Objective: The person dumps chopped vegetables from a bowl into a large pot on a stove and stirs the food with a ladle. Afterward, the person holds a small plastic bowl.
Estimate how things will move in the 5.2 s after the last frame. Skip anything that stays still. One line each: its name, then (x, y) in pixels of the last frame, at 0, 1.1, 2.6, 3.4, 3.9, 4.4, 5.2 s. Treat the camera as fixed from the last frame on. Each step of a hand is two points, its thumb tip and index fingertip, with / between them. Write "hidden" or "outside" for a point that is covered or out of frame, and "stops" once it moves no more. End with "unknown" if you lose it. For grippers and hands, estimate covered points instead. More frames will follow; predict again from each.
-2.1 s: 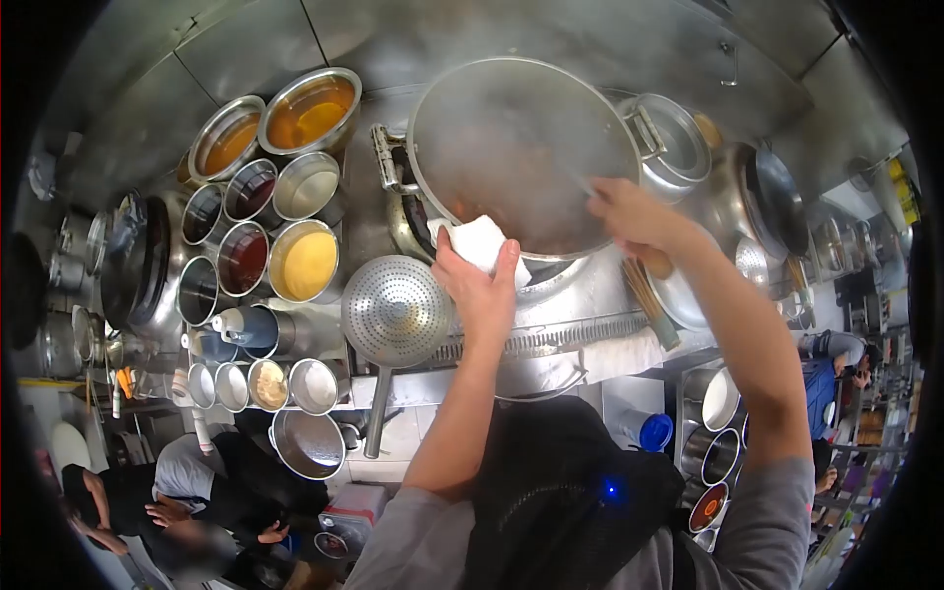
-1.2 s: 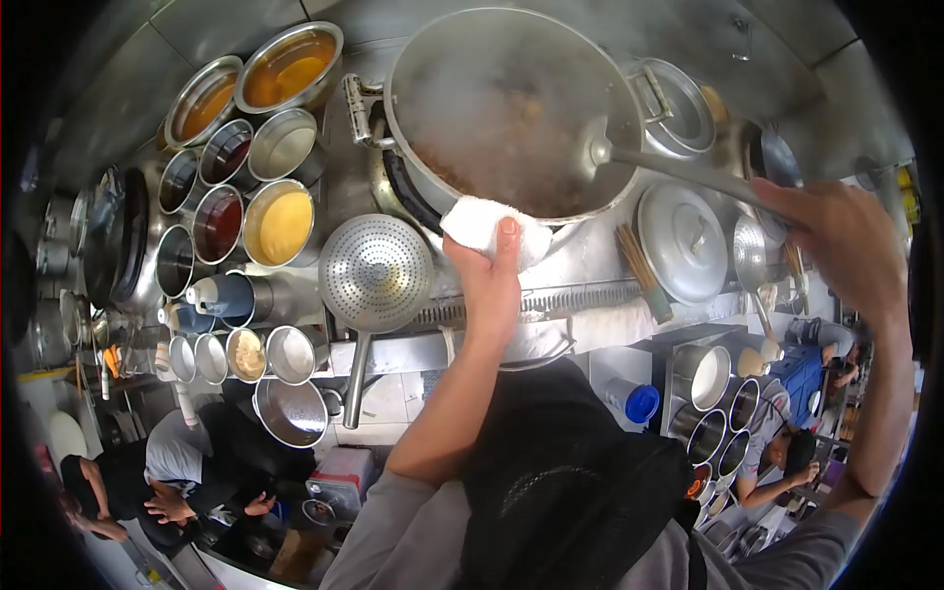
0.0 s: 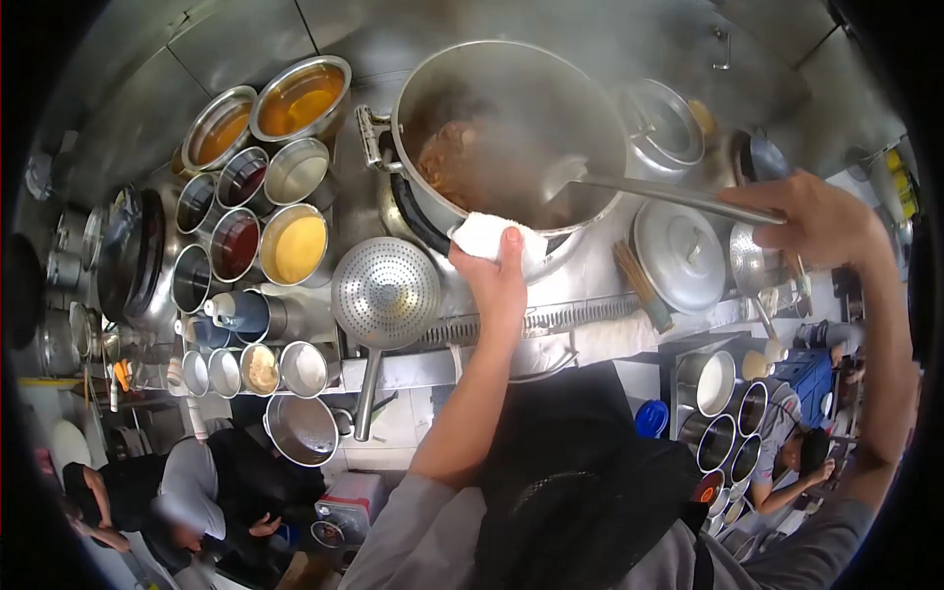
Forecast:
long metal ladle: (656, 192) (627, 182) (632, 179) (653, 165) (624, 150) (621, 193) (581, 316)
folded white cloth: (496, 239) (497, 240) (423, 381) (428, 369) stops
left hand: (511, 232)/(465, 233) (512, 227)/(464, 235) (424, 375)/(411, 364) (434, 374)/(399, 371) (425, 389)/(388, 388) (414, 425)/(390, 419) (530, 503)/(529, 501)
right hand: (763, 247)/(730, 202) (706, 216)/(672, 185) (681, 274)/(677, 239) (687, 267)/(686, 228) (647, 184)/(632, 148) (703, 257)/(684, 211) (619, 283)/(623, 267)

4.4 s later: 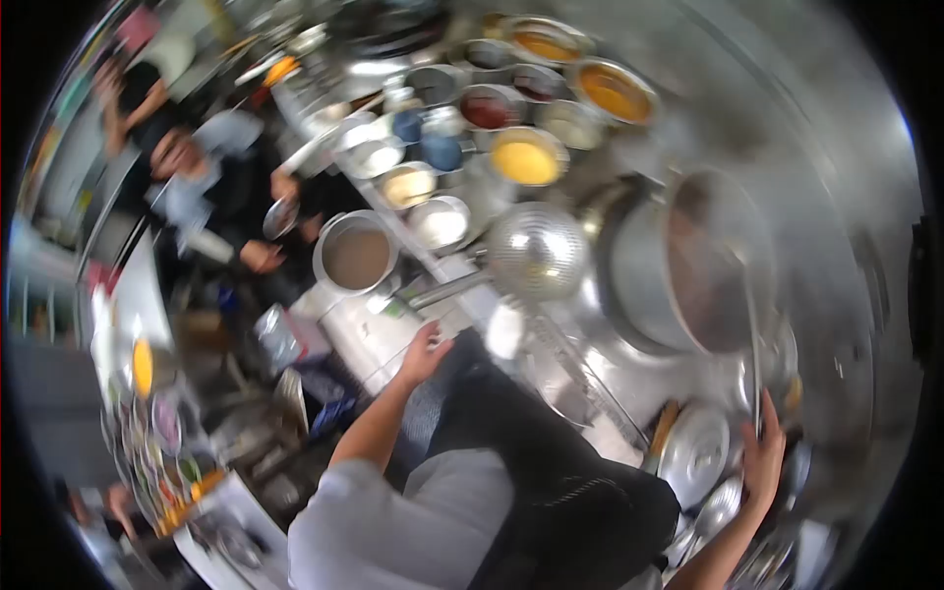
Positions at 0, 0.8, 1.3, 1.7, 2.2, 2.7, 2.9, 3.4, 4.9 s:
long metal ladle: (755, 339) (692, 301) (699, 309) (704, 316) stops
left hand: (449, 344)/(435, 322) (429, 487)/(424, 486) unknown
right hand: (748, 429)/(762, 393) (697, 394)/(706, 388) unknown

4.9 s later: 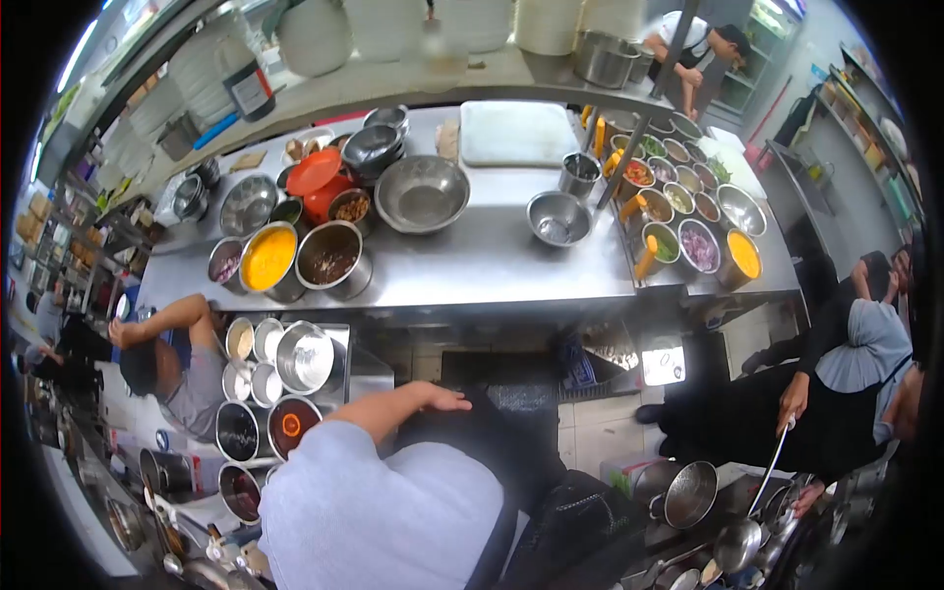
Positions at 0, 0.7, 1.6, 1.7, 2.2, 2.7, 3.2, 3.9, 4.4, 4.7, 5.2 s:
left hand: (476, 405)/(467, 397) (571, 333)/(585, 335) (531, 399)/(540, 409) (524, 406)/(529, 414) (475, 432)/(456, 463) (412, 508)/(343, 456) (533, 473)/(461, 499) (468, 330)/(470, 339) (483, 330)/(486, 333) (483, 334)/(485, 333) (524, 355)/(535, 353)
right hand: (581, 485)/(576, 487) (549, 448)/(544, 445) (498, 456)/(496, 456) (474, 467)/(473, 468) (430, 448)/(426, 446) (419, 461)/(420, 461) (420, 542)/(416, 540) (490, 471)/(488, 473) (511, 432)/(512, 429) (575, 304)/(578, 285) (579, 239)/(585, 233)

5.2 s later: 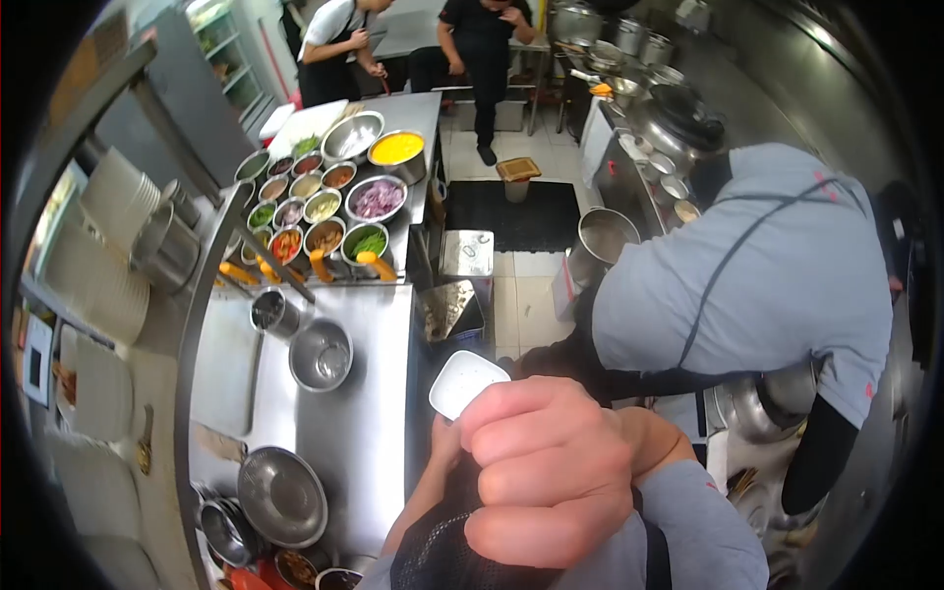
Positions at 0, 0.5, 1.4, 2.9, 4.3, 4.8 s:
white square plastic bowl: (468, 385) (457, 340) (454, 331) (500, 395) (468, 374) (485, 389)
left hand: (462, 418)/(460, 405) (461, 387)/(470, 374) (438, 364)/(441, 336) (471, 390)/(490, 372) (439, 373)/(441, 360) (460, 386)/(459, 373)
right hand: (474, 510)/(476, 511) (572, 516)/(595, 479) (556, 382)/(552, 381) (567, 481)/(563, 479) (549, 470)/(551, 468) (500, 411)/(493, 392)

